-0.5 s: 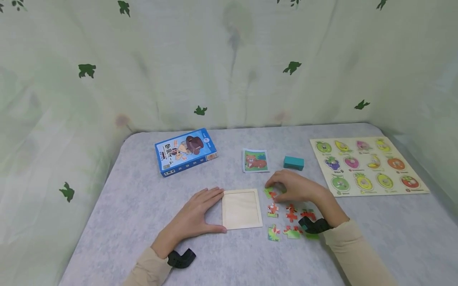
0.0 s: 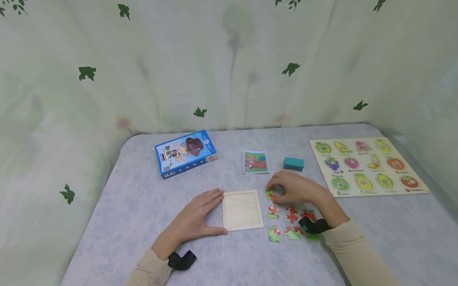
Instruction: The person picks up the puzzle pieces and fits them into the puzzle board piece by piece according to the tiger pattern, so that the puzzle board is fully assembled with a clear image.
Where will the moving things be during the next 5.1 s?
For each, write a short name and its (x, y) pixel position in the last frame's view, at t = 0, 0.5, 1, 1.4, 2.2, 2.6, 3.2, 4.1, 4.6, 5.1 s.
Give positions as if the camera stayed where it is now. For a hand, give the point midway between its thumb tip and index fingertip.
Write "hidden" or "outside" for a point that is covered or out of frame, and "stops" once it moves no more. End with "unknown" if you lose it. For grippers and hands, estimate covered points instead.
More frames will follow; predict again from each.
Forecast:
green and orange corner puzzle piece: (270, 195) (271, 193) (267, 193) (263, 193) (252, 193) (242, 196) (234, 198) (230, 200) stops
right hand: (263, 197) (264, 195) (259, 195) (256, 195) (244, 194) (234, 196) (226, 199) (223, 201) stops

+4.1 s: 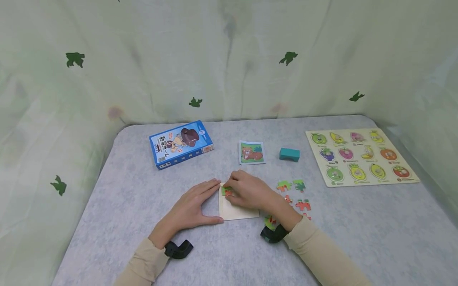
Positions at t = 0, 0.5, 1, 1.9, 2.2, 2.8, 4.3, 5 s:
right hand: (219, 192) (218, 192) (218, 192) (221, 192) (227, 190) (241, 188) (269, 186) (278, 186)

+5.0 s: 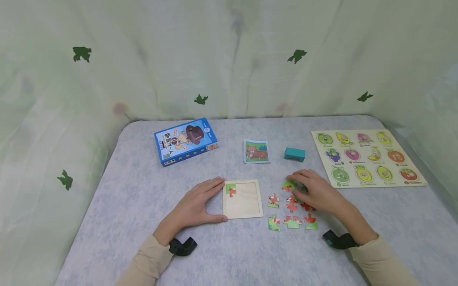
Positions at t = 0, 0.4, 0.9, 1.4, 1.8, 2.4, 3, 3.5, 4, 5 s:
green and orange edge puzzle piece: (288, 186) (288, 186) (288, 186) (287, 185) (284, 184) (276, 181) (268, 180) (262, 181) (260, 181) (250, 183)
right hand: (283, 186) (284, 186) (283, 186) (282, 185) (278, 185) (271, 184) (263, 182) (258, 183) (256, 183) (246, 185)

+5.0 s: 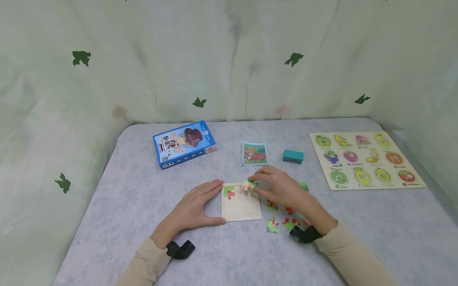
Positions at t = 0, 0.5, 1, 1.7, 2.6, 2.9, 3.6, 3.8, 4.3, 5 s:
green and orange edge puzzle piece: (248, 185) (241, 188) stops
right hand: (244, 187) (237, 190) (233, 192) (232, 192) (232, 191) (235, 192) (248, 189) (254, 188) (267, 183) (280, 180)

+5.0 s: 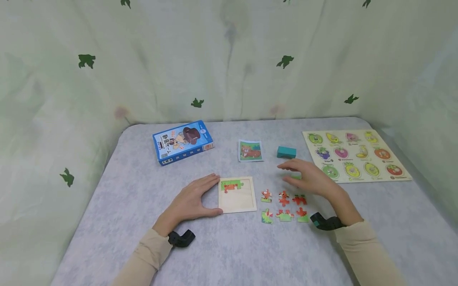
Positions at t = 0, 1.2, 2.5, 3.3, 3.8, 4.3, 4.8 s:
green foliage corner puzzle piece: (296, 178) (296, 178) (296, 180) (295, 179) (294, 179) (289, 176) (282, 174)
right hand: (274, 175) (285, 179) (290, 182) (290, 181) (287, 180) (283, 179) (277, 177)

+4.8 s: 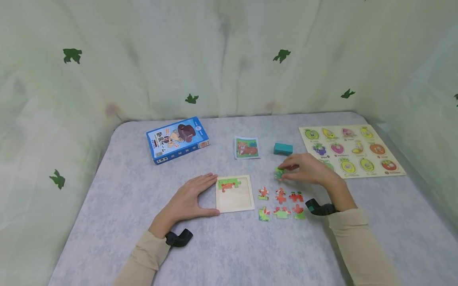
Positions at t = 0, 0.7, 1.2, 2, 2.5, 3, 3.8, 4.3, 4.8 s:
green foliage corner puzzle piece: (279, 172) (269, 173) (260, 176) (247, 182) (243, 184) stops
right hand: (274, 175) (263, 176) (254, 179) (241, 183) (237, 184) (236, 184) (235, 184) (239, 183) (247, 185)

